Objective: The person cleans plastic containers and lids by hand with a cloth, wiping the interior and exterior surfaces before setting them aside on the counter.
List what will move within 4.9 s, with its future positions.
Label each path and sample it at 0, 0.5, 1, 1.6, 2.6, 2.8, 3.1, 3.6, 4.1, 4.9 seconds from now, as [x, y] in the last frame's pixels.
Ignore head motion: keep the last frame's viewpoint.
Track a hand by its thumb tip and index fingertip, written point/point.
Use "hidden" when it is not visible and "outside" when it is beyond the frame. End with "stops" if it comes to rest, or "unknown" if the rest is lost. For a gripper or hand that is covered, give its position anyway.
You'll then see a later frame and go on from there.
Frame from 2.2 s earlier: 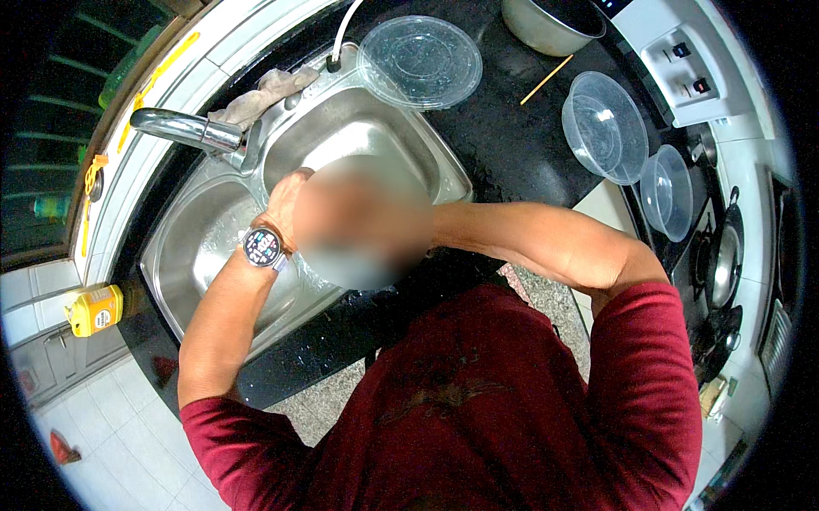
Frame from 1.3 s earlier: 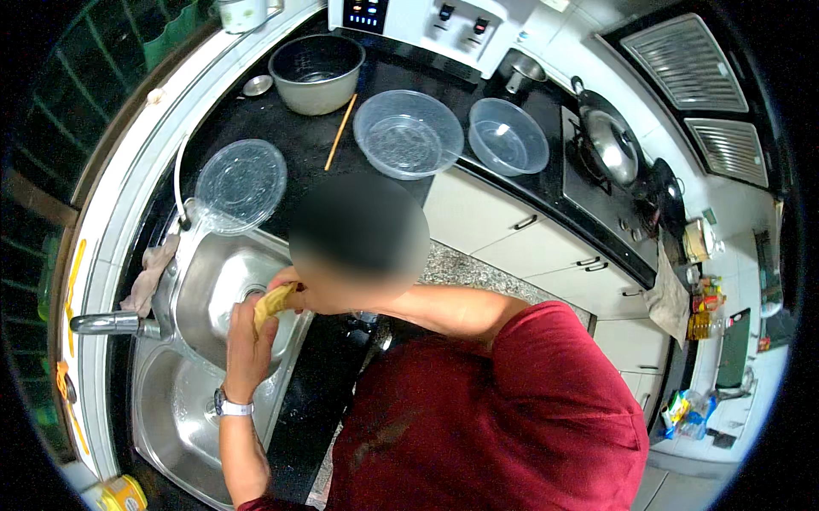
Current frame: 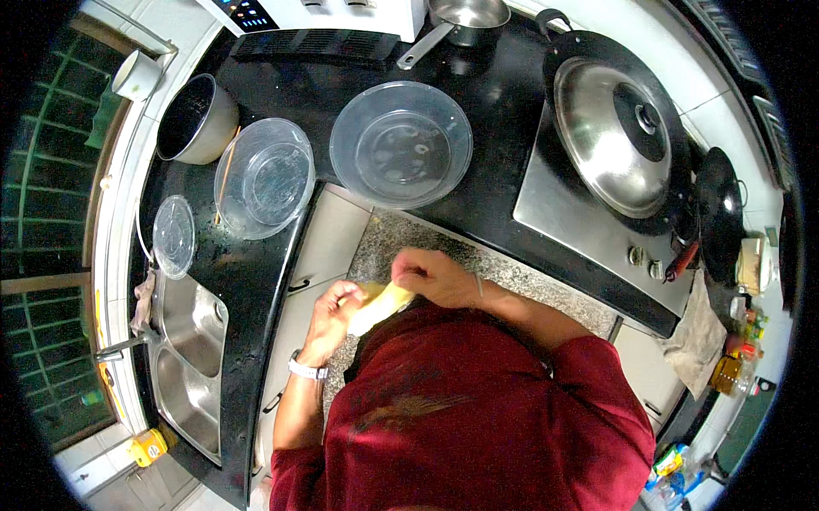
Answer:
yellow cloth: [380, 307] [393, 272] [389, 268] [404, 233] [395, 240] [389, 236] [352, 209] [402, 224] [405, 216] [368, 203]
clear round plastic container: [401, 144] [401, 144] [401, 144] [390, 146] [389, 149] [381, 151] [391, 153] [397, 147] [405, 114] [404, 141]
left hand: [362, 298]/[365, 295] [395, 279]/[400, 271] [368, 263]/[390, 249] [387, 230]/[392, 215] [377, 226]/[382, 215] [369, 221]/[375, 215] [336, 195]/[342, 196] [373, 208]/[372, 201] [393, 201]/[391, 189] [361, 191]/[361, 186]
right hand: [399, 281]/[400, 279] [395, 278]/[397, 276] [408, 284]/[399, 274] [434, 185]/[446, 191] [433, 208]/[441, 214] [433, 214]/[440, 221] [449, 216]/[458, 220] [455, 204]/[464, 212] [440, 188]/[460, 169] [475, 195]/[482, 141]

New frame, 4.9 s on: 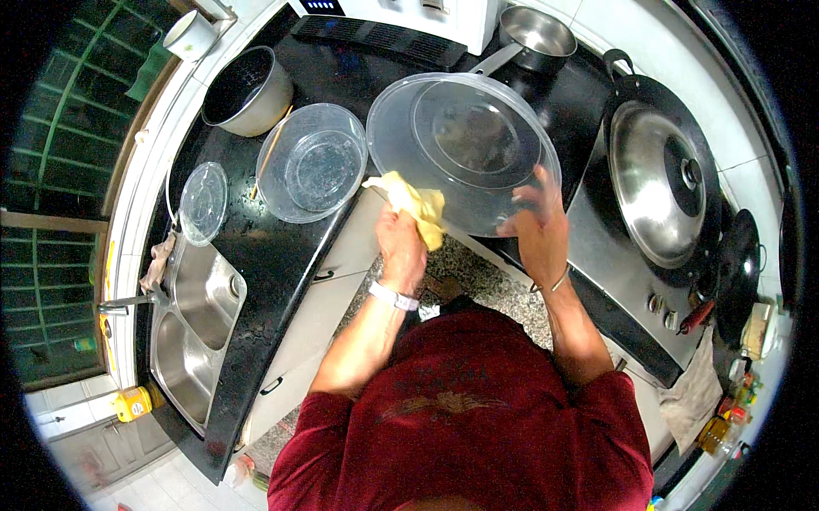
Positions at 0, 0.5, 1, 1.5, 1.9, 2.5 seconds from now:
yellow cloth: [413, 207] [424, 211] [411, 209] [393, 184] [451, 213] [396, 175]
clear round plastic container: [463, 153] [472, 141] [453, 146] [478, 167] [485, 125] [485, 175]
left hand: [409, 195]/[410, 189] [409, 192]/[412, 183] [398, 188]/[401, 184] [392, 174]/[389, 162] [429, 193]/[432, 185] [393, 176]/[392, 157]
right hand: [522, 219]/[538, 168] [523, 192]/[555, 133] [515, 219]/[542, 137] [554, 232]/[561, 138] [514, 213]/[567, 151] [547, 240]/[556, 166]

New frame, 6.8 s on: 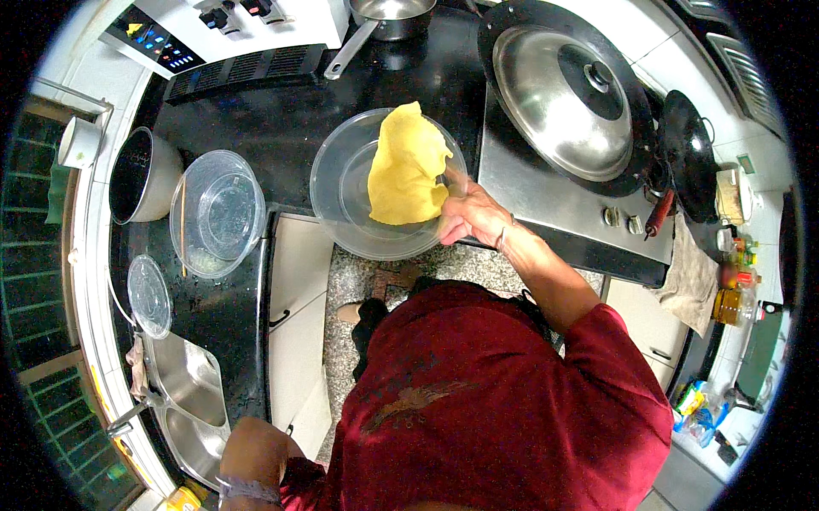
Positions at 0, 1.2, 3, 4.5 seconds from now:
yellow cloth: [407, 166] [414, 167] [320, 236] [235, 174]
clear round plastic container: [386, 184] [397, 181] [359, 125] [359, 125]
right hand: [444, 207]/[443, 169] [454, 207]/[449, 172] [436, 154]/[443, 114] [260, 195]/[247, 196]

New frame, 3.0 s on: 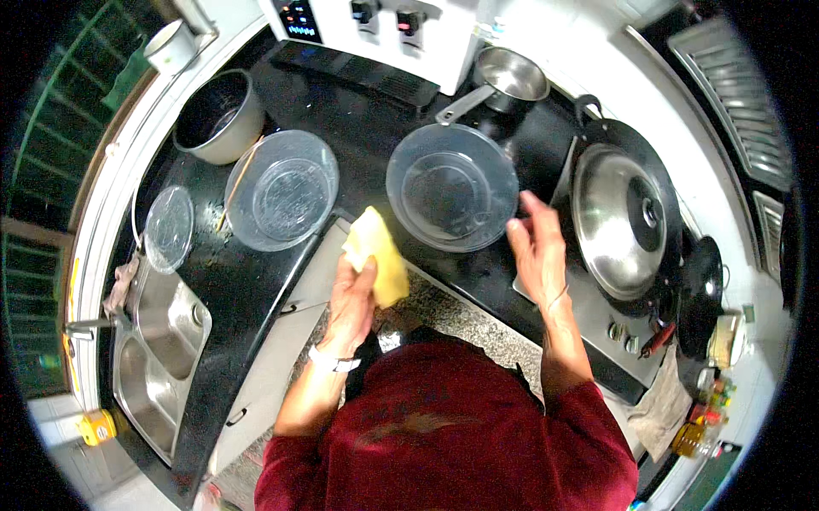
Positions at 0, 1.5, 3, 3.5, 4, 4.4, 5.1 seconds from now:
yellow cloth: [377, 255] [313, 160] [327, 175] [309, 202] [306, 212] [346, 213] [320, 215]
clear round plastic container: [282, 190] [284, 191] [299, 199] [311, 227] [297, 239] [306, 231] [308, 246]
left hand: [373, 260]/[373, 244] [264, 224]/[250, 196] [260, 228]/[254, 199] [277, 203]/[279, 197] [268, 204]/[266, 186] [255, 216]/[256, 205] [268, 208]/[270, 199]
right hand: [507, 231]/[524, 199] [328, 191]/[315, 186] [317, 151]/[323, 142] [296, 186]/[301, 174] [299, 196]/[302, 185] [348, 197]/[368, 191] [318, 199]/[332, 188]

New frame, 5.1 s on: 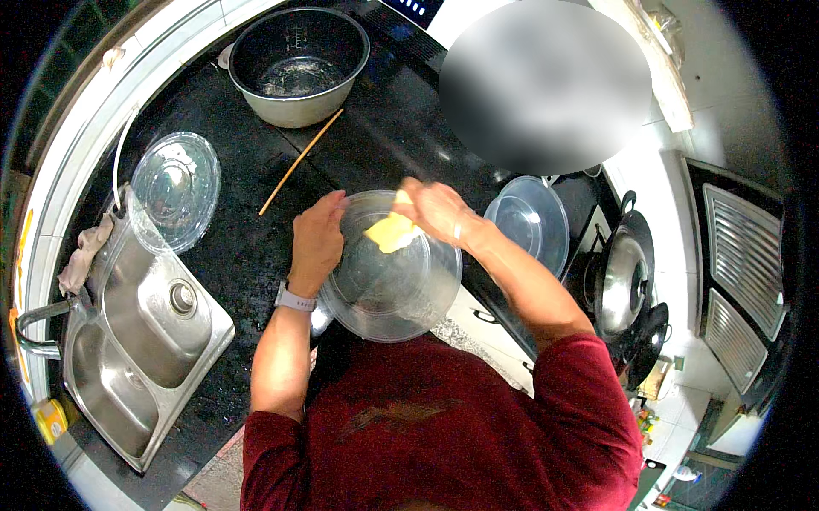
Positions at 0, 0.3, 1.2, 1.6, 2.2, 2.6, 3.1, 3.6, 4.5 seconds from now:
yellow cloth: [393, 227] [415, 254] [362, 238] [400, 255] [351, 220] [402, 264] [385, 191] [461, 220] [354, 231]
clear round plastic container: [390, 266] [378, 259] [386, 246] [382, 242] [377, 240] [377, 245] [381, 254] [390, 241] [364, 244]
left hand: [337, 206]/[335, 193] [316, 231]/[318, 207] [320, 227]/[325, 201] [313, 225]/[316, 197] [308, 222]/[316, 199] [310, 226]/[317, 200] [312, 227]/[320, 204] [335, 222]/[313, 184] [386, 293]/[349, 226]
right hand: [399, 211]/[411, 200] [424, 227]/[435, 217] [346, 285]/[333, 273] [399, 270]/[393, 259] [338, 260]/[324, 244] [408, 267]/[400, 252] [386, 184]/[378, 177] [456, 201]/[459, 196] [350, 230]/[341, 193]

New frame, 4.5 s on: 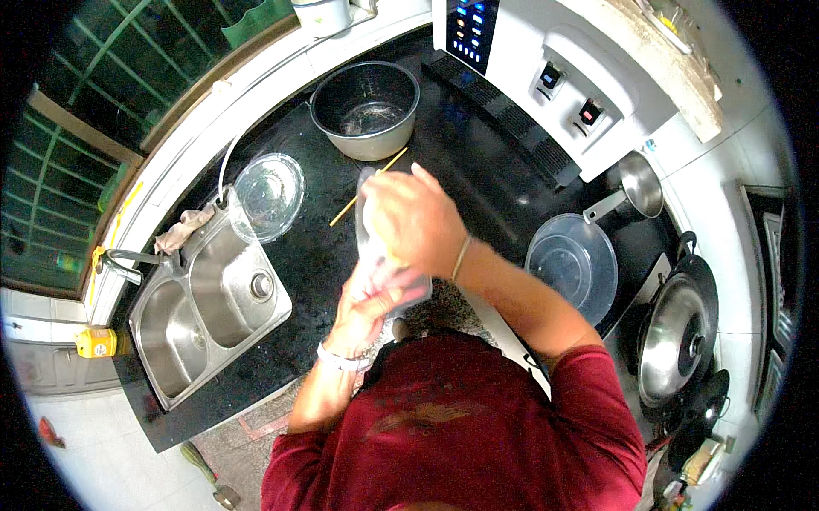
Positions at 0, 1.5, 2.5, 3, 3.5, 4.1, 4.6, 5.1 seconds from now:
yellow cloth: [381, 236] [397, 250] [400, 256] [380, 279] hidden hidden [393, 319] [463, 255]
clear round plastic container: [390, 249] [378, 269] [354, 278] [369, 287] [373, 276] [377, 276] [377, 275] [350, 257]
left hand: [402, 292]/[387, 236] [397, 341]/[381, 265] [318, 327]/[309, 264] [328, 317]/[326, 276] [329, 311]/[331, 271] [333, 311]/[333, 272] [335, 306]/[336, 266] [329, 313]/[334, 269]
right hand: [378, 234]/[374, 206] [362, 214]/[360, 207] [387, 253]/[375, 226] [376, 278]/[369, 240] [362, 296]/[350, 260] [347, 305]/[337, 271] [379, 296]/[377, 266] [450, 213]/[449, 205]

